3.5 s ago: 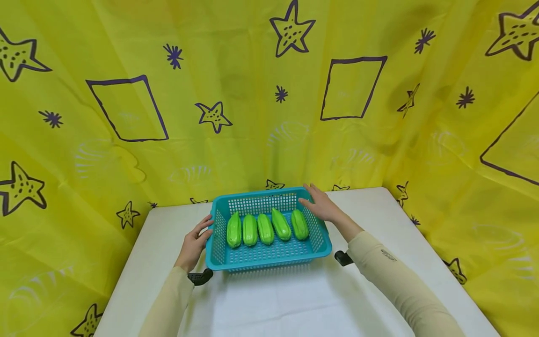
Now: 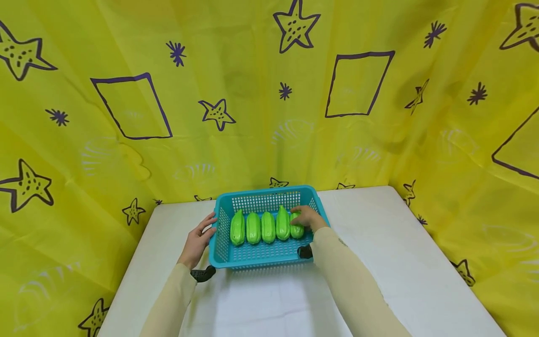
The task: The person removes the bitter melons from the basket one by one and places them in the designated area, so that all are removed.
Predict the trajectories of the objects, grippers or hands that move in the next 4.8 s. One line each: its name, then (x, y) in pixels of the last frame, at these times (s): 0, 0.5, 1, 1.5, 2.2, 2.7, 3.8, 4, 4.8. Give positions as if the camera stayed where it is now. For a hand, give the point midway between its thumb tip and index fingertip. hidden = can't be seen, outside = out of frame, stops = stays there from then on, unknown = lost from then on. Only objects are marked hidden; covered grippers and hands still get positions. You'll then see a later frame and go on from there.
green bitter melon: (296, 225) (297, 224) (297, 220) (295, 213) (298, 202) (312, 198) (338, 197) (340, 202) (343, 217)
right hand: (295, 218) (295, 217) (295, 212) (294, 206) (297, 195) (311, 190) (339, 191) (341, 195) (343, 211)

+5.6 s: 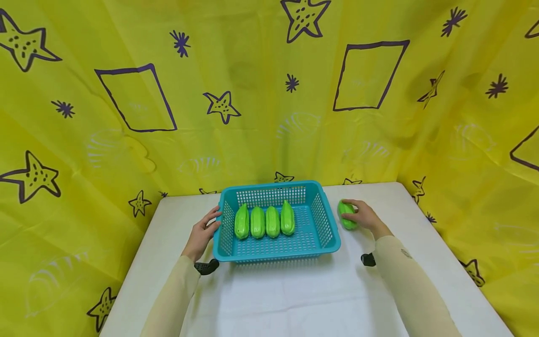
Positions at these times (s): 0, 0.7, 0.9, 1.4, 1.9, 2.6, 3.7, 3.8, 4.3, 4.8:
right hand: (347, 209) (348, 207) (348, 207) (349, 203) (349, 186) (329, 178) (300, 182) (299, 182) (293, 187) (291, 195)

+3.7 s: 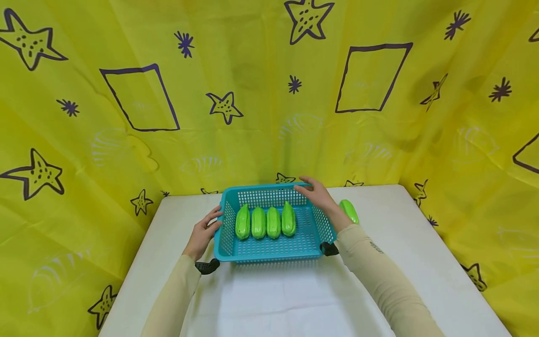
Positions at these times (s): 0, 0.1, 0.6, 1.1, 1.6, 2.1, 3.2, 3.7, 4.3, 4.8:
green bitter melon: (288, 219) (288, 219) (288, 219) (288, 219) (288, 219) (288, 220) (289, 220) (291, 217) (289, 206) (291, 194)
right hand: (302, 183) (300, 183) (294, 188) (292, 196) (289, 206) (288, 212) (286, 217) (288, 213) (286, 202) (290, 189)

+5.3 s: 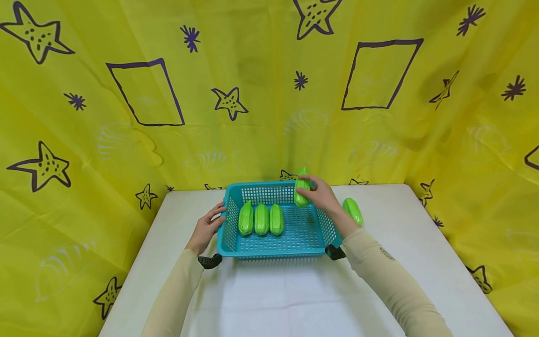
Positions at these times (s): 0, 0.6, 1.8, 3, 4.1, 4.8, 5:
green bitter melon: (302, 188) (328, 196) (370, 204) (370, 214) stops
right hand: (301, 184) (328, 189) (371, 198) (369, 208) (370, 201) (374, 186) (372, 183)

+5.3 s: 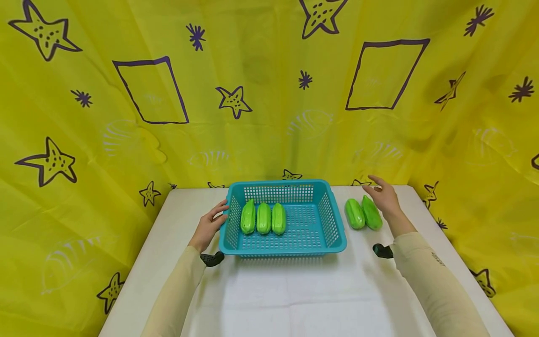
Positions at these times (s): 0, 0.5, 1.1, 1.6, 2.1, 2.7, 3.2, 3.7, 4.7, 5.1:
right hand: (372, 180) (350, 171) (328, 176) (319, 182) (307, 184) (291, 187) (286, 195) (282, 202) (279, 211) (279, 210)

